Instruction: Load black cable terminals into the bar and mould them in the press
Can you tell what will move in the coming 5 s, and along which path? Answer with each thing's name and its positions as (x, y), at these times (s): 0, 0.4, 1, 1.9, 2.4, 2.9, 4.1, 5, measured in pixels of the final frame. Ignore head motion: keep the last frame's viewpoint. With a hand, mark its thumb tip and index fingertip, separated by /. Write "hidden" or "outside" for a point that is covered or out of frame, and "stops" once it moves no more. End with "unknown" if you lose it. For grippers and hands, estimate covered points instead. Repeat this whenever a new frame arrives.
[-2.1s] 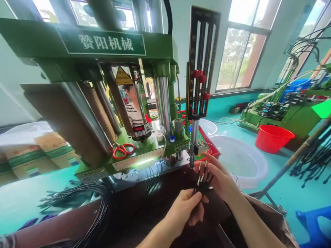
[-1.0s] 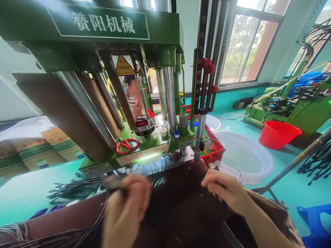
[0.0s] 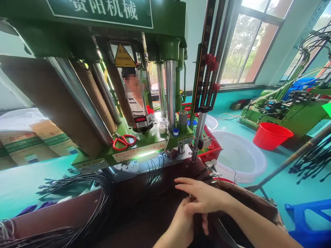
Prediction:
bunch of black cables with metal terminals: (192, 201) (182, 198) (179, 202) (182, 193) (184, 197) (183, 198) (183, 201) (180, 204)
long slotted metal bar: (179, 162) (178, 161) (183, 182) (192, 181) (187, 180) (183, 182) (182, 185) (178, 188)
left hand: (199, 194)/(206, 203) (185, 195)/(187, 204) (185, 200)/(185, 208) (187, 190)/(188, 199) (194, 194)/(188, 202) (184, 189)/(183, 196) (178, 188)/(177, 198) (178, 190)/(176, 199)
right hand: (187, 212)/(175, 188) (181, 169)/(173, 162) (193, 192)/(192, 196) (198, 191)/(193, 184) (197, 192)/(191, 185) (194, 196)/(188, 188) (195, 196)/(189, 189) (193, 201)/(186, 191)

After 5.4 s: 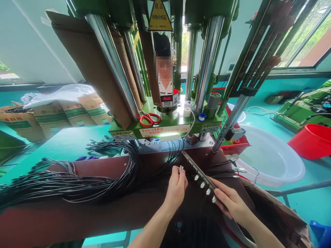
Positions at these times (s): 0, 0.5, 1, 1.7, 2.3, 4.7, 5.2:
bunch of black cables with metal terminals: (199, 189) (197, 189) (197, 189) (192, 189) hidden (184, 164) (184, 164)
bunch of black cables with moulded plugs: (174, 153) (174, 153) (174, 153) (174, 153) (174, 153) (173, 144) (173, 144)
long slotted metal bar: (200, 173) (198, 174) (197, 175) (196, 177) hidden (182, 154) (182, 154)
left hand: (185, 169)/(184, 176) (192, 171)/(187, 177) (189, 168)/(188, 179) (188, 169)/(181, 180) (166, 178)/(166, 184) (175, 139)/(176, 138) (175, 137)/(175, 134)

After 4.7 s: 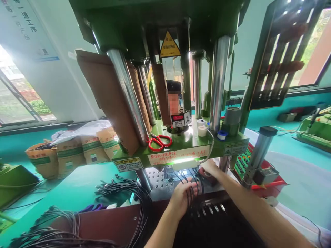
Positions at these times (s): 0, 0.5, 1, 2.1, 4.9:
bunch of black cables with metal terminals: (208, 216) (208, 216) (208, 216) (208, 216) (193, 186)
bunch of black cables with moulded plugs: (189, 187) (188, 187) (201, 197) (105, 198) hidden
long slotted metal bar: (208, 205) (208, 205) (208, 205) (208, 205) (192, 171)
long slotted metal bar: hidden hidden (187, 175) (201, 189) hidden
left hand: (192, 182)/(192, 178) (192, 180)/(191, 175) (200, 184)/(209, 186) (117, 187)/(115, 192) (181, 163)/(182, 166)

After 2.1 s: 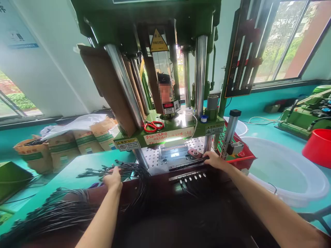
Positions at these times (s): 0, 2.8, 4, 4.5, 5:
bunch of black cables with metal terminals: (192, 185) (184, 164) (183, 166) (185, 164) (182, 167)
long slotted metal bar: (187, 176) (183, 152) (178, 152) stops
left hand: (119, 166)/(118, 170) (173, 146)/(174, 149) (170, 149)/(172, 149) (174, 147)/(175, 146) (175, 148)/(177, 150)
right hand: (202, 159)/(204, 159) (183, 144)/(183, 143) (178, 144)/(179, 146) (176, 144)/(177, 145) (173, 147)/(173, 146)

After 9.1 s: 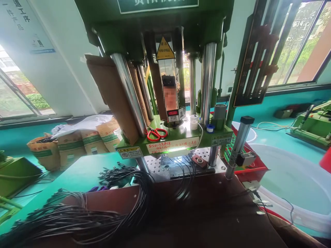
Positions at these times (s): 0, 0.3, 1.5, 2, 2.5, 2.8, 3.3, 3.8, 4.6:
bunch of black cables with metal terminals: (243, 194) (243, 194) (243, 194) (243, 194) (251, 204) (260, 207) (268, 224) outside outside

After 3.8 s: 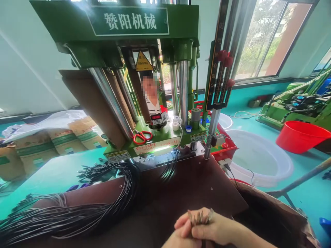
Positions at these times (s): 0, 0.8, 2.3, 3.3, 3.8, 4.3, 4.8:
bunch of black cables with metal terminals: (201, 218) (201, 212) (198, 193) (197, 188) (195, 188) (191, 188) (188, 190)
long slotted metal bar: (186, 158) (186, 158) (202, 175) (198, 174) (195, 176) stops
left hand: (205, 242)/(208, 226) (203, 190)/(210, 200) (208, 193)/(202, 199) (204, 190)/(201, 196) (203, 189)/(201, 198) (198, 187)/(196, 194) (187, 181)/(189, 189)
right hand: (192, 230)/(184, 234) (188, 203)/(177, 194) (209, 183)/(203, 179) (210, 185)/(204, 179) (206, 189)/(201, 181) stops

